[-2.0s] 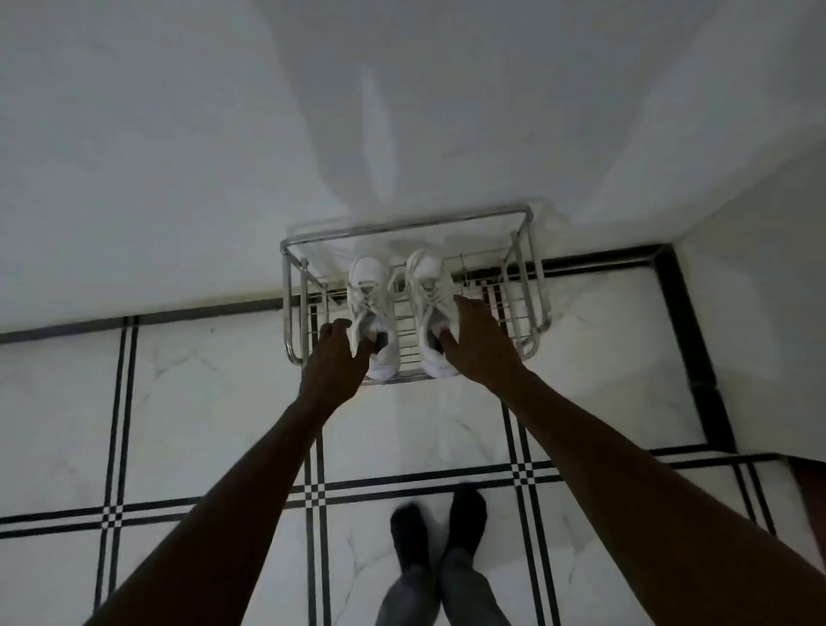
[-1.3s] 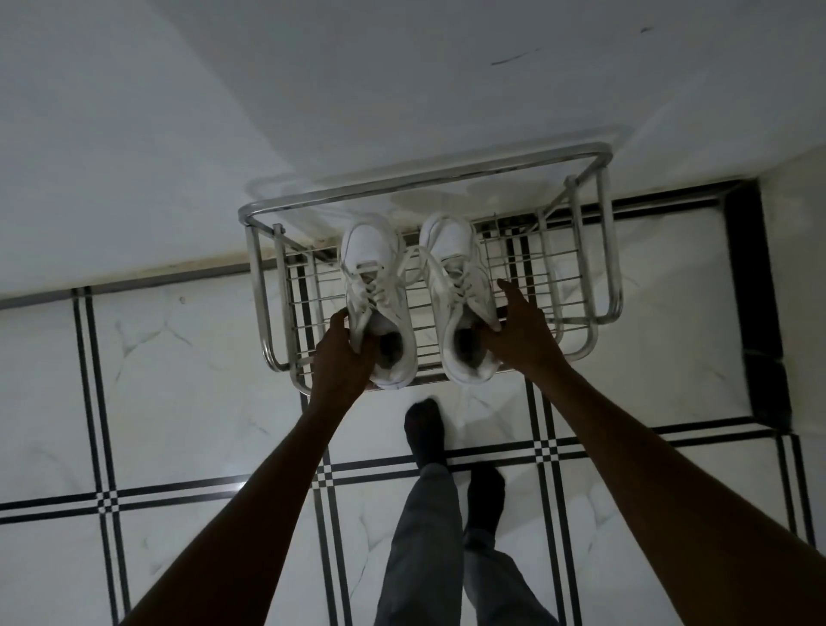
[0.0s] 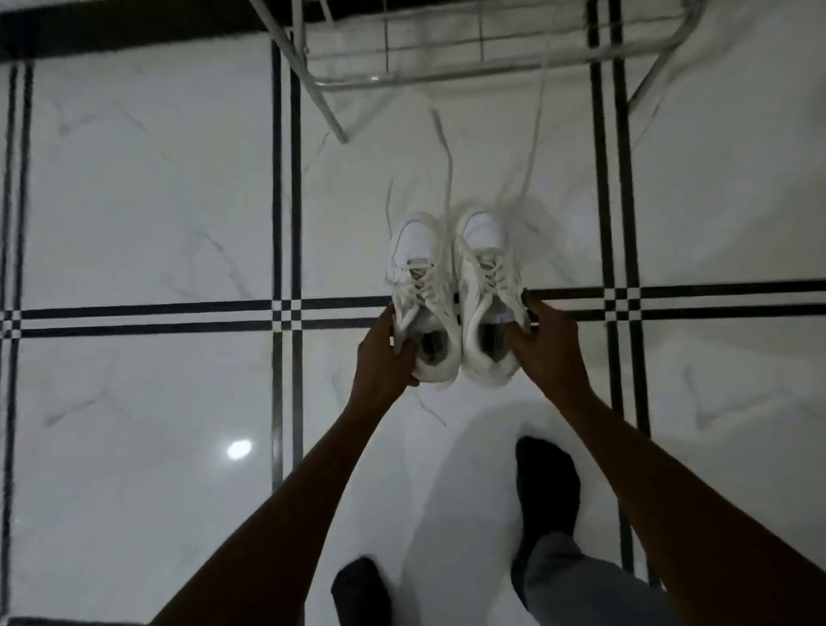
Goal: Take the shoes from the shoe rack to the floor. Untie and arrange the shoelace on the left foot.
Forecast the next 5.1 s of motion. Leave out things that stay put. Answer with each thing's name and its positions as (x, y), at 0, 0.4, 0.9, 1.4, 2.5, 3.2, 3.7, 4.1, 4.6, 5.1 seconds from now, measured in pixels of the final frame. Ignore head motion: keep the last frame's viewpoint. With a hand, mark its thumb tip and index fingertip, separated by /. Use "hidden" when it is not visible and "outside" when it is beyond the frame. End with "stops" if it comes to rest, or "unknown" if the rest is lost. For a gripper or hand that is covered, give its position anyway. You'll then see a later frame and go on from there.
white sneaker: (423, 297) (433, 306) (433, 312) (428, 320) (410, 345) (409, 340) (409, 343) (416, 326) stops
left hand: (408, 341)/(399, 303) (426, 343)/(408, 313) (420, 307)/(414, 304) (398, 307)/(396, 307) (375, 273)/(389, 276) (384, 285)/(406, 294) (350, 264)/(365, 254) (314, 308)/(324, 306) (391, 322)/(404, 299) (382, 323)/(390, 313)
right hand: (505, 319)/(512, 293) (501, 332)/(512, 308) (438, 302)/(444, 311) (449, 303)/(449, 295) (402, 296)/(394, 291) (408, 283)/(411, 276) (404, 290)/(413, 288) (485, 287)/(493, 298) (452, 317)/(435, 303) (450, 317)/(439, 305)

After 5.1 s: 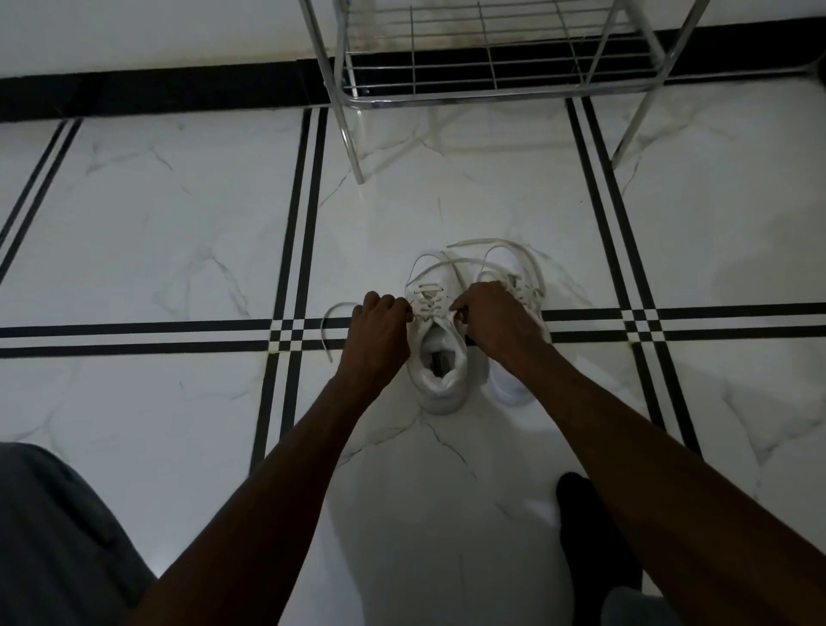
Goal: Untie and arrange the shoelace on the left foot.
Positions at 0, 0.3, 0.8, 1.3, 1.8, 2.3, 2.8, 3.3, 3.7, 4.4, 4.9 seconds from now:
left hand: (395, 329)/(404, 319) (377, 351)/(392, 328) (390, 323)/(395, 326) (374, 349)/(391, 331) (393, 319)/(396, 330) (397, 272)/(408, 290) (411, 280)/(422, 270) (420, 291)/(424, 265) (405, 307)/(386, 283) (412, 294)/(419, 290) (388, 311)/(390, 314)
right hand: (470, 322)/(457, 314) (469, 320)/(468, 322) (468, 319)/(466, 329) (466, 319)/(462, 325) (464, 319)/(464, 324) (453, 255)/(438, 272) (437, 280)/(449, 271) (418, 288)/(419, 280) (427, 292)/(424, 289) (422, 289)/(428, 284) (481, 301)/(484, 304)

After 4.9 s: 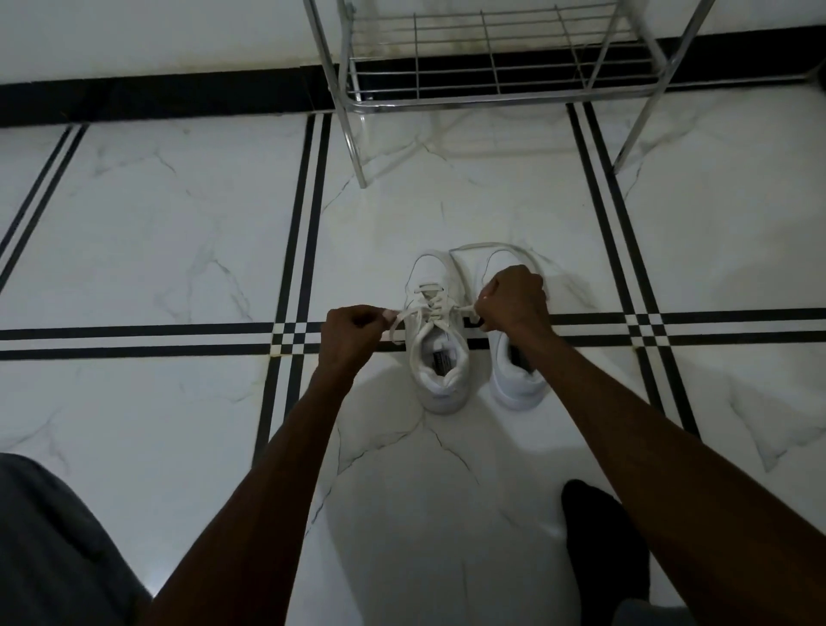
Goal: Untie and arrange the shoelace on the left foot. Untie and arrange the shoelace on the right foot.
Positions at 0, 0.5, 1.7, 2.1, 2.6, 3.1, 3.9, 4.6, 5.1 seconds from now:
white sneaker: (436, 329) (435, 328) (435, 329) (435, 330) (435, 329) (435, 329) (395, 323) (383, 314) (383, 314)
white sneaker: (515, 330) (515, 330) (515, 330) (515, 330) (515, 330) (515, 330) (516, 325) (516, 321) (483, 318)
left hand: (391, 313)/(393, 316) (371, 315)/(378, 310) (380, 316)/(385, 322) (369, 325)/(378, 328) (405, 321)/(409, 303) (399, 332)/(397, 331) (394, 279)/(392, 284) (501, 304)/(504, 303) (455, 297)/(451, 304)
right hand: (485, 303)/(487, 307) (492, 309)/(477, 309) (486, 318)/(477, 321) (496, 338)/(489, 336) (471, 319)/(469, 313) (472, 320)/(468, 327) (472, 286)/(463, 290) (506, 304)/(510, 297) (496, 295)/(499, 294)

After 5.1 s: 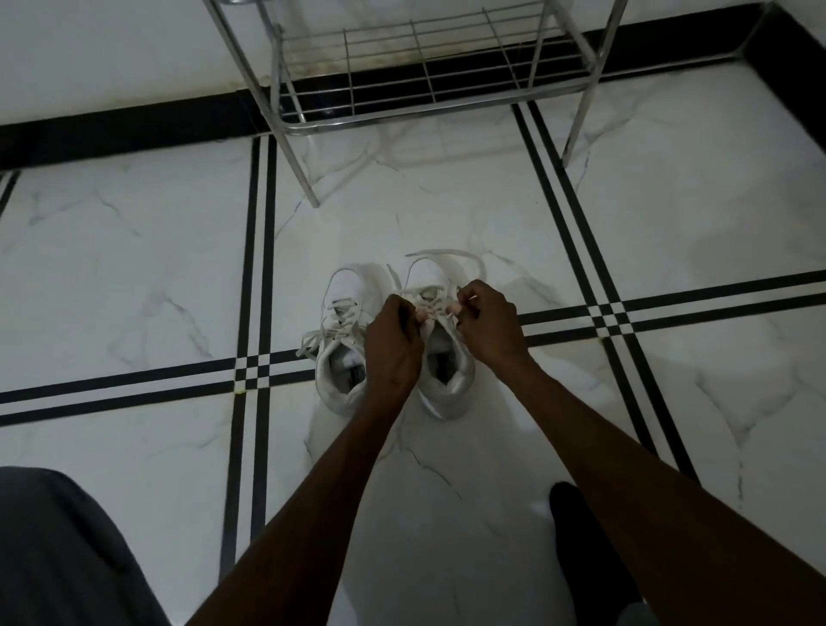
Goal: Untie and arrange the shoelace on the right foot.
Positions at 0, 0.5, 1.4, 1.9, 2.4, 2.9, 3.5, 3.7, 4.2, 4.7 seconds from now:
left hand: (414, 313)/(412, 320) (398, 323)/(404, 317) (396, 265)/(430, 290) (421, 283)/(421, 272) (344, 266)/(350, 286) (332, 273)/(318, 281) (401, 333)/(410, 334) (391, 342)/(399, 333) (392, 292)/(394, 316) (406, 270)/(420, 278)
right hand: (456, 305)/(459, 304) (460, 311)/(463, 306) (416, 293)/(425, 302) (433, 278)/(439, 267) (466, 261)/(466, 260) (501, 290)/(510, 296) (473, 313)/(465, 310) (473, 314)/(466, 311) (466, 281)/(465, 299) (451, 282)/(433, 264)

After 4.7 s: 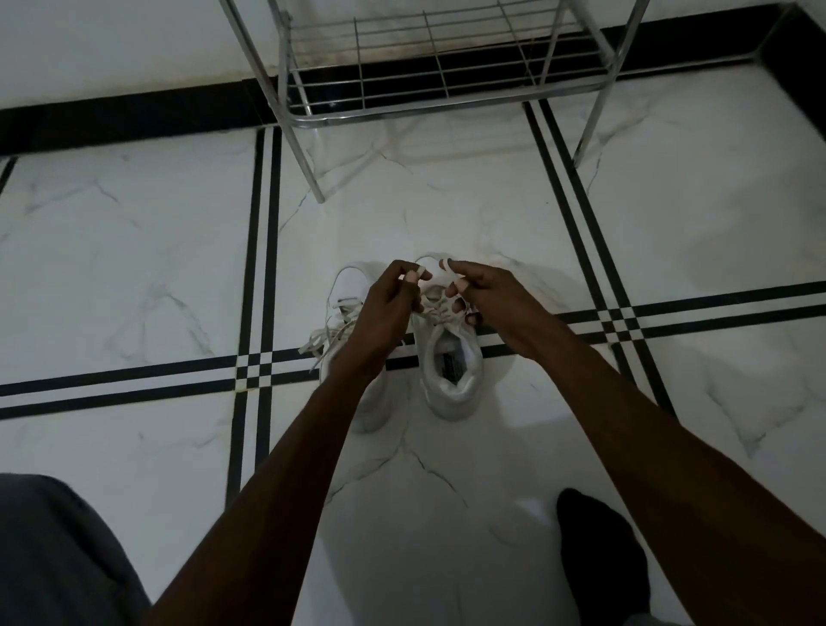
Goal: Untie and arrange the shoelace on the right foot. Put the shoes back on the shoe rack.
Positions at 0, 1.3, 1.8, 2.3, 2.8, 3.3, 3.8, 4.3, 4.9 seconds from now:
white sneaker: (345, 336) (345, 336) (345, 336) (345, 336) (345, 336) (345, 336) (345, 336) (345, 336) (343, 355)
white sneaker: (447, 336) (447, 336) (447, 337) (447, 333) (449, 334) (447, 334) (447, 336) (447, 337) (420, 335)
left hand: (415, 272)/(429, 280) (425, 293)/(410, 279) (428, 293)/(436, 282) (374, 335)/(388, 333) (360, 349)/(377, 339) (372, 343)/(382, 337) (400, 343)/(417, 333) (399, 344)/(415, 329) (366, 343)/(349, 336)
right hand: (460, 285)/(443, 265) (444, 303)/(438, 295) (446, 288)/(454, 284) (502, 309)/(513, 320) (509, 313)/(512, 306) (506, 312)/(506, 304) (474, 320)/(471, 319) (474, 321)/(475, 324) (435, 355)/(439, 330)

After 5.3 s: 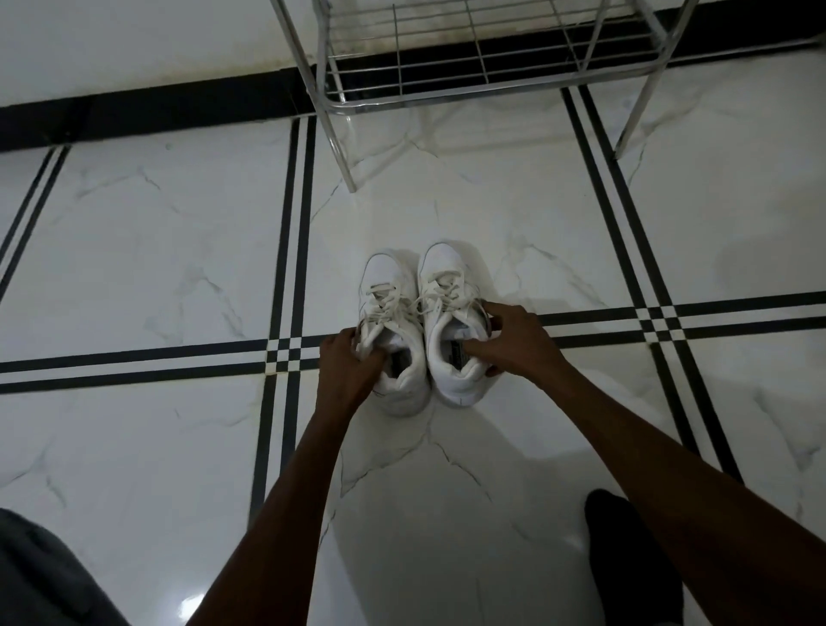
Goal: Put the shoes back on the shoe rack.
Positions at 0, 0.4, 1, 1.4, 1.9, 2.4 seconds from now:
white sneaker: (392, 330) (417, 299) hidden hidden outside outside
white sneaker: (453, 323) (471, 303) outside outside outside outside
left hand: (385, 351)/(372, 343) (393, 330)/(393, 323) (393, 63)/(407, 30) outside outside outside
right hand: (463, 344)/(467, 321) (482, 328)/(483, 303) (640, 39)/outside unknown

